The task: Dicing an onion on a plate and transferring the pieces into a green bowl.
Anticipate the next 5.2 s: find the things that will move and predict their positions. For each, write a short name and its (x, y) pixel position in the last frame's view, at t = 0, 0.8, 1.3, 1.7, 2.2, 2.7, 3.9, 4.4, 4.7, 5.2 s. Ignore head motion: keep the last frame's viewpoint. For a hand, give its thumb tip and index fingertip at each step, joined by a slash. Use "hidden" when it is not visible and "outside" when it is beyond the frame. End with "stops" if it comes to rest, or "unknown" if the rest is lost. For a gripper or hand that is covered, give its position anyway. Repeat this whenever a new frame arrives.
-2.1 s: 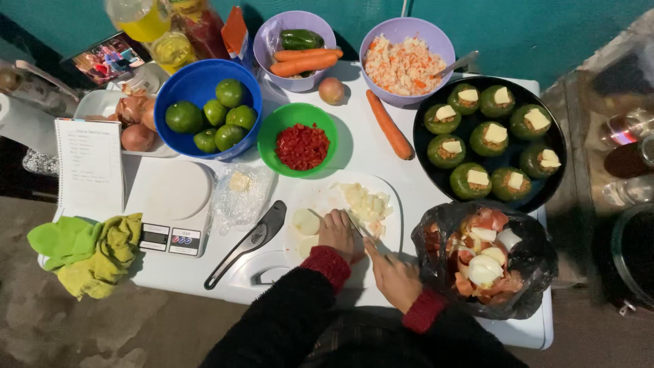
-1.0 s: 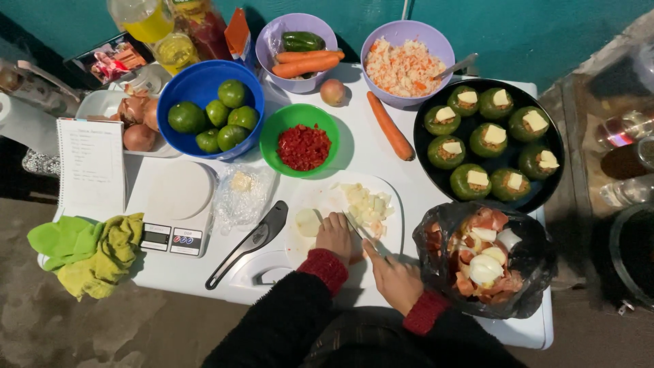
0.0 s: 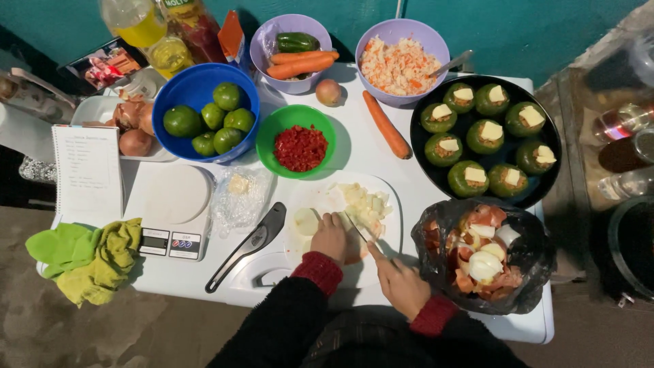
small kitchen knife: (362, 234) (349, 227) (357, 234) (351, 233) (343, 221) (355, 238) (354, 238) (351, 237) (350, 238) (341, 226)
right hand: (379, 269)/(371, 242) (365, 264)/(361, 241) (375, 268)/(368, 240) (371, 267)/(362, 239) (360, 254)/(356, 232) (378, 271)/(367, 245) (372, 270)/(365, 244) (372, 270)/(363, 246) (370, 269)/(362, 243) (363, 258)/(356, 238)

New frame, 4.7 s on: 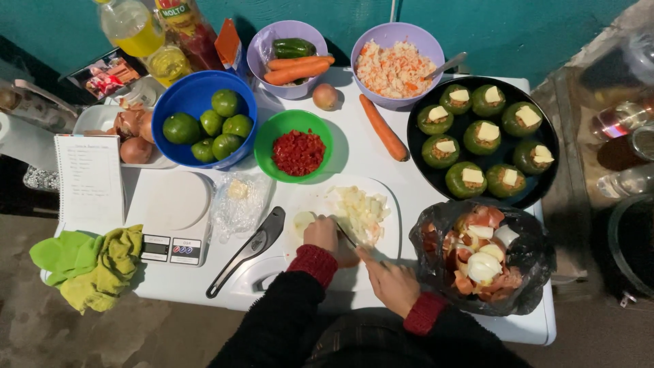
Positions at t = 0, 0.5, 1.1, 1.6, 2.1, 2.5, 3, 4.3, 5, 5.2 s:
small kitchen knife: (348, 239) (339, 228) (357, 235) (348, 239) (345, 238) (339, 232) (342, 238) (372, 243) (370, 245) (371, 238)
left hand: (333, 229)/(331, 228) (334, 232)/(334, 229) (335, 232)/(332, 230) (328, 227)/(327, 228) (331, 226)/(330, 229) (333, 230)/(332, 228) (329, 225)/(329, 226) (339, 249)/(352, 211) (332, 221)/(337, 210) (310, 220)/(339, 220)
right hand: (369, 269)/(360, 244) (362, 259)/(355, 239) (373, 264)/(365, 241) (367, 267)/(362, 256) (362, 266)/(353, 241) (356, 260)/(352, 245) (360, 261)/(352, 240) (389, 259)/(388, 240) (385, 272)/(383, 244) (384, 264)/(381, 238)

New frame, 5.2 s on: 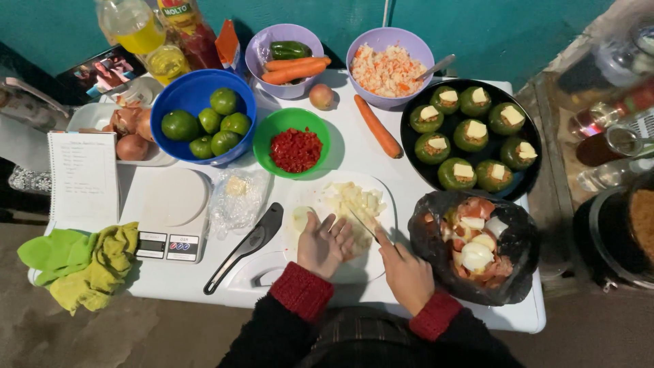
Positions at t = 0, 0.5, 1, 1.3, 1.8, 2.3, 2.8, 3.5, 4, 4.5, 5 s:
small kitchen knife: (368, 229) (358, 257) (357, 252) (358, 222) (375, 243) (379, 248) (352, 238) (342, 235) (356, 246) (359, 256) (356, 252)
peeled onion piece: (306, 244) (306, 244) (320, 244) (318, 238) (320, 235) (323, 238) (333, 234) (330, 229) (336, 233) stops
left hand: (309, 213)/(336, 215) (299, 240)/(292, 220) (321, 269)/(323, 241) (316, 253)/(314, 233) (326, 240)/(312, 233) (319, 257)/(321, 228) (346, 251)/(325, 229) (343, 251)/(339, 225) (346, 251)/(324, 226) (346, 252)/(324, 228) (347, 252)/(329, 237)
right hand: (381, 253)/(378, 228) (382, 276)/(376, 262) (387, 265)/(371, 255) (381, 237)/(371, 227) (403, 261)/(390, 250) (407, 264)/(396, 252) (366, 260)/(374, 254) (364, 258)/(364, 250) (369, 270)/(376, 267) (384, 280)/(383, 265) (374, 275)/(377, 269)

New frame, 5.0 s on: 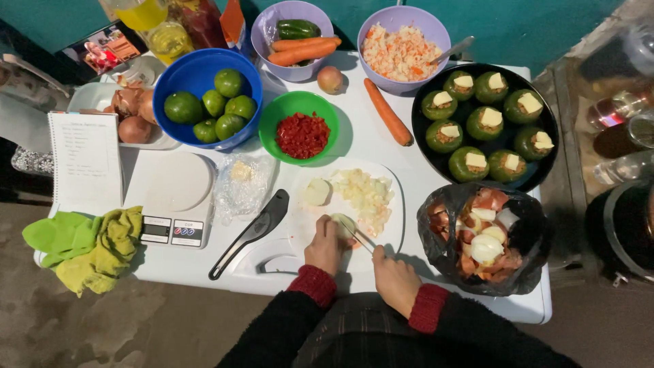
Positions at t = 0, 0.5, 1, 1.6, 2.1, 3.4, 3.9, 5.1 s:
small kitchen knife: (362, 241) (366, 248) (357, 236) (356, 238) (338, 225) (388, 245) (361, 228) (360, 225)
left hand: (352, 241)/(335, 225) (346, 235)/(332, 223) (342, 235)/(331, 221) (339, 237)/(329, 221) (337, 237)/(329, 225) (336, 232)/(345, 216) (346, 227)/(334, 212) (348, 232)/(329, 211)
right hand: (379, 265)/(383, 259) (388, 272)/(390, 261) (372, 258)/(373, 252) (378, 265)/(379, 254) (355, 244)/(361, 242) (401, 275)/(403, 254) (380, 257)/(367, 231) (382, 258)/(366, 228)

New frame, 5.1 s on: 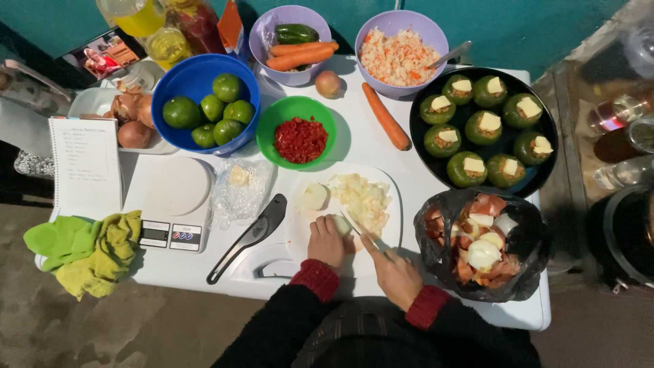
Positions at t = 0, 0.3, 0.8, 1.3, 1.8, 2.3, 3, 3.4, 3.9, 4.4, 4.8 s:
small kitchen knife: (359, 230) (352, 229) (363, 235) (343, 231) (359, 233) (352, 235) (363, 238) (345, 236) (352, 241) (346, 249) (355, 249)
peeled onion piece: (339, 225) (340, 225) (339, 226) (337, 224) (338, 226) (337, 224) (336, 228) (332, 228) (333, 230) (325, 230) (319, 231)
left hand: (347, 236)/(328, 215) (340, 236)/(329, 218) (336, 236)/(325, 217) (337, 239)/(326, 221) (335, 237)/(329, 220) (331, 237)/(328, 221) (342, 238)/(329, 222) (337, 238)/(329, 227) (341, 237)/(331, 227) (331, 236)/(324, 226) (321, 247)/(319, 222)
right hand: (381, 263)/(365, 233) (370, 259)/(357, 231) (390, 267)/(372, 236) (368, 264)/(350, 231) (384, 263)/(368, 236) (371, 260)/(372, 245) (381, 266)/(387, 259) (366, 261)/(368, 255) (373, 265)/(376, 260) (356, 264)/(366, 270) (366, 266)/(376, 271)

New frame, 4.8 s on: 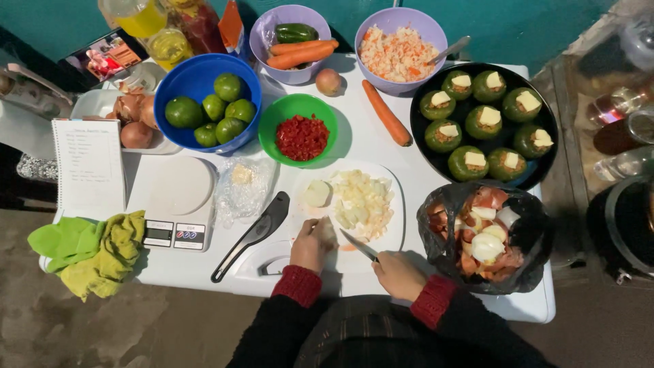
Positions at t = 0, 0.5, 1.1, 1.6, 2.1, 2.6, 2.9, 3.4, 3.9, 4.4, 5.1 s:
small kitchen knife: (361, 246) (346, 240) (354, 244) (349, 240) (343, 233) (356, 244) (363, 252) (354, 248) (358, 219) (335, 227) (355, 234)
peeled onion piece: (325, 229) (327, 231) (328, 231) (330, 229) (332, 233) (332, 229) (329, 230) (335, 221) hidden hidden hidden
peeled onion piece: (318, 193) (318, 193) (318, 193) (318, 193) (318, 193) (318, 193) (318, 193) (318, 193) (319, 192) (304, 191) (312, 222)
left hand: (328, 245)/(325, 219) (324, 241)/(325, 225) (332, 243)/(327, 222) (333, 236)/(328, 223) (335, 236)/(329, 228) (336, 234)/(328, 227) (334, 239)/(320, 223) (328, 230)/(334, 208) (318, 204)/(328, 178) (317, 202)/(303, 182) (323, 235)/(311, 211)
right hand: (373, 263)/(383, 268) (353, 259)/(357, 246) (366, 265)/(375, 266) (360, 259)/(366, 255) (352, 257)/(362, 254) (370, 264)/(380, 264) (379, 272)/(388, 271) (367, 262)/(376, 267) (368, 231)/(376, 240) (349, 243)/(358, 247) (369, 255)/(374, 258)

